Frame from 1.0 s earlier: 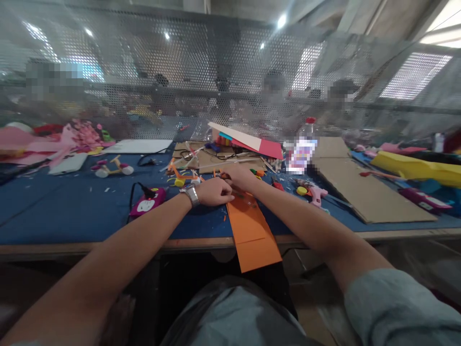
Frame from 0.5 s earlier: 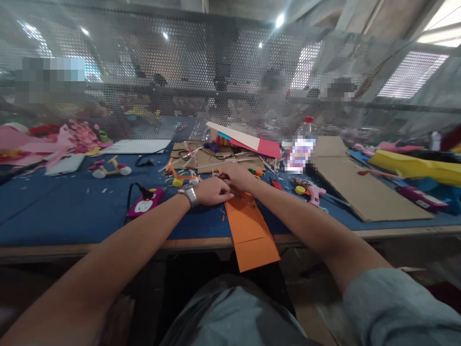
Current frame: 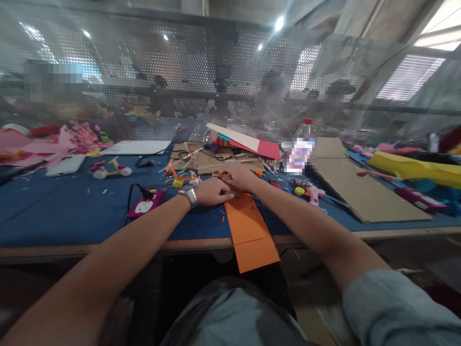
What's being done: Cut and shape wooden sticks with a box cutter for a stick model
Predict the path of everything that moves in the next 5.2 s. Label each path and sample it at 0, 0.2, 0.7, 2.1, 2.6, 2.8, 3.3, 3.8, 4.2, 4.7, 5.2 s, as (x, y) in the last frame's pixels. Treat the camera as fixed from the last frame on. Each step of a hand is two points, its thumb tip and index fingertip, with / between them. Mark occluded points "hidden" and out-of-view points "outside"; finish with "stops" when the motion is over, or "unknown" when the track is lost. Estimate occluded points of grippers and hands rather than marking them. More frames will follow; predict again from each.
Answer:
thin wooden stick: hidden hidden hidden hidden hidden hidden (237, 156) (233, 166) (235, 154) (225, 156) (226, 156)
scissors with yellow and red handles: (256, 174) (256, 174) (256, 174) (256, 174) (256, 174) (256, 174) (256, 174) (256, 174) (256, 174) (238, 179) (237, 176)

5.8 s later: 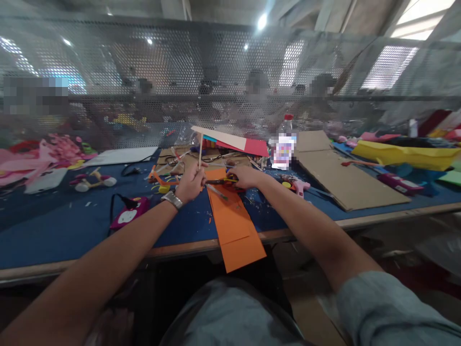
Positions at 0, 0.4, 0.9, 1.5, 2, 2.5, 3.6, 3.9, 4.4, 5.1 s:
thin wooden stick: (200, 154) (208, 150) (205, 130) (211, 150) (216, 154) (215, 152) (216, 152) (210, 146) stops
red box cutter: (263, 192) (263, 192) (263, 192) (263, 192) (263, 192) (268, 192) (237, 167) (236, 165) (230, 171) (227, 169)
left hand: (209, 169)/(209, 168) (207, 163)/(207, 171) (203, 143)/(207, 154) (216, 162)/(214, 158) (220, 168)/(217, 163) stops

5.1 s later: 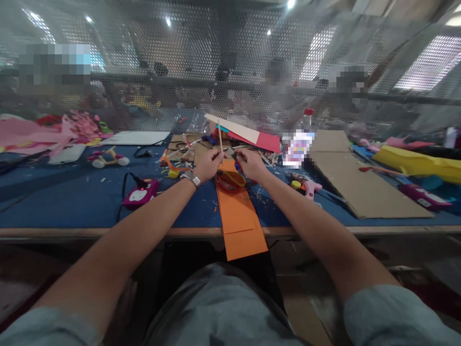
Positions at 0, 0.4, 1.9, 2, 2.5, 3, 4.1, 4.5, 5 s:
thin wooden stick: (220, 137) (227, 143) (229, 149) (229, 149) (220, 150) (215, 150) (223, 176) (117, 176) (130, 175)
red box cutter: (238, 160) (237, 155) (252, 159) (251, 159) (242, 153) (245, 141) (247, 168) (246, 169) (242, 167)
left hand: (227, 156)/(226, 152) (230, 159)/(229, 156) (223, 147)/(224, 148) (223, 147)/(225, 149) (228, 145)/(220, 158) (215, 140)/(216, 153) (226, 170)/(223, 195) (133, 179)/(133, 181) (138, 186)/(144, 181)
right hand: (237, 157)/(231, 154) (234, 154)/(230, 154) (236, 147)/(240, 150) (235, 148)/(238, 151) (228, 156)/(227, 154) (233, 166)/(230, 153) (243, 181)/(240, 182) stops

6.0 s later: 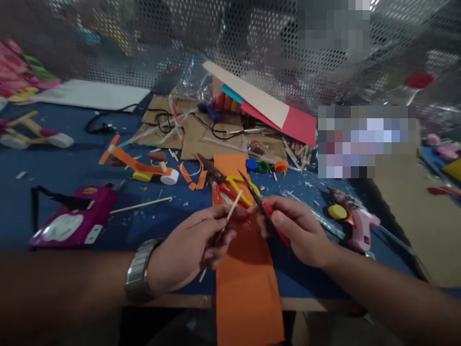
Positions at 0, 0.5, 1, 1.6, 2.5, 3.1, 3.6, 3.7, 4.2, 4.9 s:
thin wooden stick: (224, 227) (228, 204) (229, 209) (236, 205) (243, 205) (254, 220) (260, 217) (260, 216) stops
red box cutter: (265, 210) (265, 203) (266, 202) (267, 199) (270, 197) (277, 191) (285, 186) (286, 186) (290, 183) (298, 179)
left hand: (234, 216)/(240, 216) (228, 204)/(235, 205) (229, 218)/(236, 215) (234, 214)/(241, 204) (244, 225)/(241, 215) (249, 241)/(248, 229) (251, 237)/(251, 238) (251, 236)/(251, 239) (249, 238)/(248, 241) (251, 244)/(249, 238)
right hand: (269, 213)/(255, 218) (268, 201)/(254, 207) (270, 196)/(252, 203) (271, 196)/(252, 199) (276, 195)/(254, 195) (271, 210)/(264, 197) (269, 202)/(273, 202) (271, 201)/(274, 201) (275, 191)/(279, 193) (283, 179)/(286, 181)

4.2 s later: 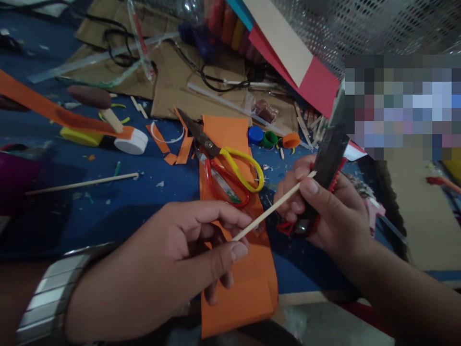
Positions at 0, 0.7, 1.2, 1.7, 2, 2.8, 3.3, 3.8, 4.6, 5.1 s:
thin wooden stick: (272, 209) (269, 207) (262, 202) (264, 197) (235, 176) (232, 180) (232, 196) (228, 189) (226, 176) (223, 180)
red box cutter: (327, 168) (334, 162) (334, 162) (329, 169) (321, 171) (276, 217) (272, 225) (270, 230) (287, 206) (266, 191)
left hand: (252, 244)/(246, 241) (254, 252)/(248, 237) (250, 229)/(249, 239) (234, 206)/(251, 238) (225, 199)/(243, 211) (226, 233)/(241, 192) (224, 228)/(237, 211) (234, 219)/(234, 228) (232, 201)/(235, 222) (239, 210)/(208, 243)
right hand: (299, 179)/(300, 181) (309, 160)/(310, 163) (305, 165)/(307, 165) (300, 174)/(297, 169) (352, 153)/(289, 158) (270, 223)/(257, 195) (267, 241)/(251, 207) (268, 242)/(248, 213) (269, 214)/(260, 191) (251, 226)/(251, 184)

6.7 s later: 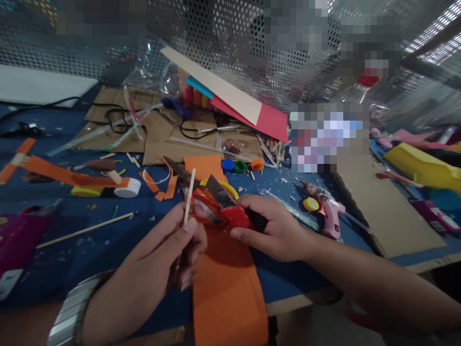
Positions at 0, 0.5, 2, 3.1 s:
thin wooden stick: (187, 213) (191, 218) (205, 219) (237, 341)
red box cutter: (232, 211) (239, 211) (255, 210) (102, 231)
left hand: (206, 216)/(199, 228) (206, 218)/(204, 218) (210, 223)/(217, 239) outside
right hand: (229, 236)/(230, 221) (232, 229)/(229, 219) (238, 229)/(232, 216) (129, 222)/(133, 221)

